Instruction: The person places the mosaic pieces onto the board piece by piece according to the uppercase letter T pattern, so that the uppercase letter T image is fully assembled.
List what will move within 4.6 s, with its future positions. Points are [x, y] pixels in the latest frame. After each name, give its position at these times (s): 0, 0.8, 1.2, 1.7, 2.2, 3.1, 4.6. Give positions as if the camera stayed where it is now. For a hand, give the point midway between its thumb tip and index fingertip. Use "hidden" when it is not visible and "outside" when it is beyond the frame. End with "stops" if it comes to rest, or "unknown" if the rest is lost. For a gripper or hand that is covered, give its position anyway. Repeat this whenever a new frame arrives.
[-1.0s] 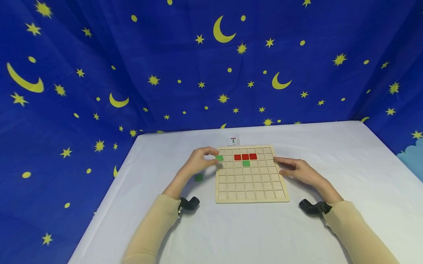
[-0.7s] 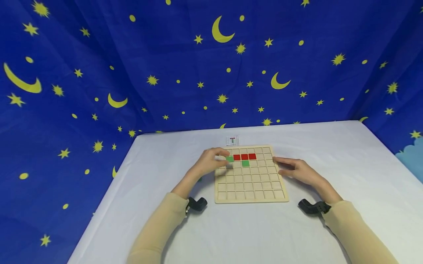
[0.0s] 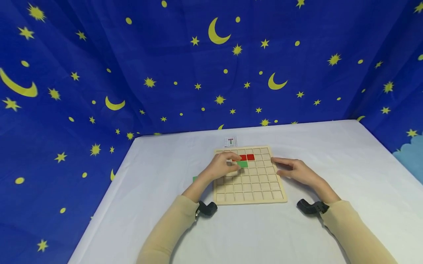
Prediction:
left hand: [240, 163] [243, 171] [243, 170] [243, 170] [243, 169] [216, 157] [193, 177]

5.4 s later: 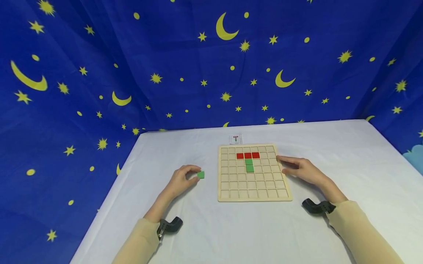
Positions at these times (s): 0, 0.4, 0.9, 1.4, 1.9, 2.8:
green square mosaic tile: [201, 175] [203, 164] [229, 164] [243, 163] [251, 166] [251, 176]
left hand: [198, 174] [200, 164] [226, 162] [240, 162] [249, 165] [251, 175]

